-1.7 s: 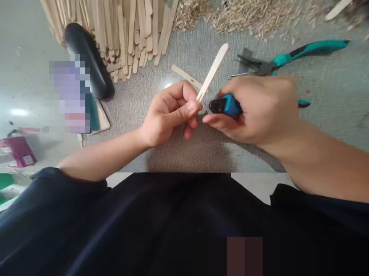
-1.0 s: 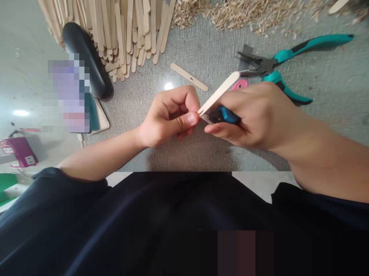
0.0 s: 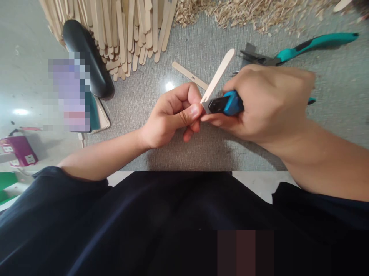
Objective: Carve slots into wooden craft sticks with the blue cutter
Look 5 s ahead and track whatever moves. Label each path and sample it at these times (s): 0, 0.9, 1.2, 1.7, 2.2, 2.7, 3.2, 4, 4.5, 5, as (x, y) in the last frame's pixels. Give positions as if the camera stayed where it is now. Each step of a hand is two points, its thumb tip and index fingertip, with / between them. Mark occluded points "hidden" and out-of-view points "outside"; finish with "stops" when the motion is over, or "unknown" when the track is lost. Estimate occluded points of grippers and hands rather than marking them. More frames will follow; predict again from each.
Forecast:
blue utility cutter: (230, 103) (232, 111) (229, 115) (230, 111) (233, 113) (228, 117) (227, 117) (235, 109) (234, 111) (237, 113)
notched wooden craft stick: (209, 92) (209, 103) (206, 106) (209, 102) (209, 107) (208, 111) (207, 110) (206, 97) (208, 103) (213, 112)
left hand: (220, 101)/(194, 112) (223, 107)/(190, 119) (221, 121)/(192, 122) (226, 106)/(192, 118) (218, 119)/(196, 123) (222, 133)/(192, 126) (217, 123)/(193, 124) (215, 106)/(192, 113) (218, 117)/(190, 120) (221, 129)/(197, 126)
right hand: (198, 120)/(217, 102) (209, 131)/(224, 119) (208, 131)/(218, 120) (208, 131)/(220, 119) (212, 132)/(228, 119) (208, 135)/(219, 122) (207, 134)/(216, 121) (205, 124)/(234, 109) (211, 130)/(235, 114) unknown

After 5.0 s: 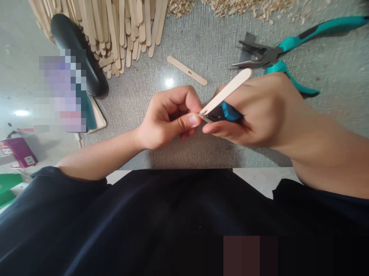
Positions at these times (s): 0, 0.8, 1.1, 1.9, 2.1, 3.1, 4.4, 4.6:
blue utility cutter: (233, 109) (238, 113) (259, 98) (240, 107) (238, 108) (264, 93) (234, 107) (231, 116)
notched wooden craft stick: (208, 109) (188, 80) (198, 84) (200, 91) (199, 90) (198, 81) (208, 103) (207, 113)
left hand: (216, 126)/(193, 123) (191, 86)/(186, 101) (192, 83)/(185, 100) (168, 81)/(189, 84) (169, 74)/(180, 75) (191, 95)/(197, 68) (199, 108)/(194, 108) (199, 117)/(193, 116)

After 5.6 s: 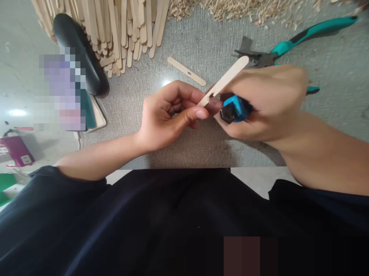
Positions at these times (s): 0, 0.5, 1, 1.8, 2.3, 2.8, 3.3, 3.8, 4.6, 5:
blue utility cutter: (235, 108) (247, 108) (241, 104) (244, 108) (238, 119) (227, 123) (237, 109) (236, 94) (239, 107) (239, 105)
notched wooden craft stick: (212, 93) (212, 94) (212, 98) (210, 91) (210, 93) (209, 94) (204, 89) (203, 86) (211, 93) (212, 89)
left hand: (213, 115)/(201, 106) (211, 120)/(201, 107) (211, 127)/(202, 114) (215, 110)/(198, 106) (215, 116)/(196, 111) (216, 119)/(194, 109) (214, 112)/(197, 106) (212, 106)/(197, 107) (208, 106)/(202, 105) (207, 104)/(210, 107)
right hand: (204, 104)/(210, 102) (205, 107)/(209, 110) (213, 105)/(212, 111) (201, 108)/(205, 102) (200, 113)/(209, 108) (210, 119)/(195, 104) (191, 117)/(209, 95) (214, 97)/(215, 88) (199, 104)/(207, 99) (201, 101)/(207, 99)

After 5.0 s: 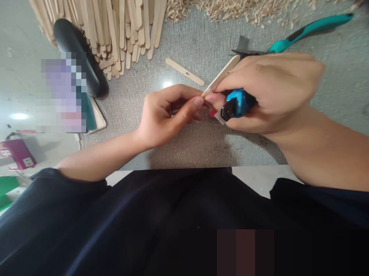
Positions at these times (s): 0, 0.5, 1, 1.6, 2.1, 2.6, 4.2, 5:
blue utility cutter: (238, 103) (238, 100) (239, 97) (228, 95) (226, 98) (225, 103) (257, 84) (232, 126)
notched wooden craft stick: (210, 88) (212, 93) (210, 90) (207, 87) (206, 87) (209, 93) (208, 94) (202, 106)
left hand: (205, 103)/(209, 106) (211, 107)/(198, 107) (203, 101)/(195, 100) (194, 97)/(190, 95) (195, 101)/(193, 95) (202, 105)/(192, 105) (207, 104)/(200, 101) (201, 97)/(191, 105)

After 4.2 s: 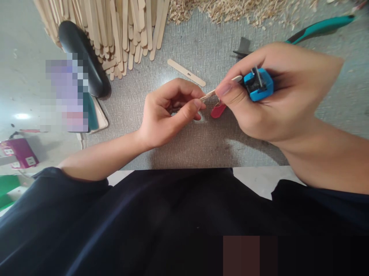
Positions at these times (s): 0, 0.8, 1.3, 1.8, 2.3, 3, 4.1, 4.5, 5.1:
blue utility cutter: (259, 84) (234, 125) (233, 135) (239, 126) (242, 84) (235, 93) (251, 85) (254, 87) (257, 87)
notched wooden craft stick: (210, 94) (203, 106) (204, 104) (197, 95) (181, 53) (170, 56) (199, 72) (196, 69) (198, 68)
slotted wooden craft stick: (187, 73) (187, 73) (187, 73) (187, 73) (187, 73) (188, 83) (201, 79) (195, 73) (196, 72)
left hand: (208, 104)/(201, 102) (203, 97)/(192, 106) (203, 96)/(194, 97) (186, 86)/(190, 81) (159, 70)/(167, 82) (166, 60)/(161, 85) (195, 70)/(188, 98) (197, 71)/(186, 94) (198, 75)/(183, 97)
right hand: (205, 89)/(221, 93) (199, 115)/(205, 111) (211, 119)/(207, 118) (213, 109)/(200, 109) (207, 82)/(212, 74) (207, 96)/(210, 100) (211, 85)/(209, 92) (212, 84)/(212, 95) (211, 87)/(209, 93)

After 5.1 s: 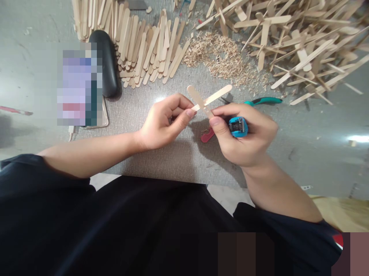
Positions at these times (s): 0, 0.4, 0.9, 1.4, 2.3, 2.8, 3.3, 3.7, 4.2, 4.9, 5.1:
blue utility cutter: (238, 126) (230, 118) (198, 111) (195, 110) (206, 103) (243, 84) (221, 114) (219, 139) (215, 138) (208, 139) (204, 140)
notched wooden craft stick: (205, 103) (177, 74) (165, 41) outside hidden hidden hidden hidden hidden hidden hidden
slotted wooden craft stick: (202, 105) (202, 102) (193, 99) (191, 98) (206, 90) stops
plain wooden craft stick: hidden hidden hidden hidden hidden hidden (174, 128) (192, 131) (190, 122) (185, 127) (183, 120)
left hand: (205, 108)/(187, 118) (184, 76)/(171, 97) (174, 36)/(163, 57) outside (144, 38)/(145, 41) (139, 37)/(140, 37) (165, 126)/(164, 130) (178, 127)/(174, 126) (173, 118)/(180, 120) (177, 129)/(179, 130) (170, 116)/(169, 115)
right hand: (209, 117)/(207, 121) (208, 114)/(207, 116) (187, 116)/(192, 103) (186, 122)/(190, 107) (193, 105)/(202, 109) (229, 82)/(235, 91) (209, 123)/(216, 123) (213, 138)/(196, 137) (203, 130)/(191, 126) (199, 132)/(189, 128) (198, 131)/(187, 125)

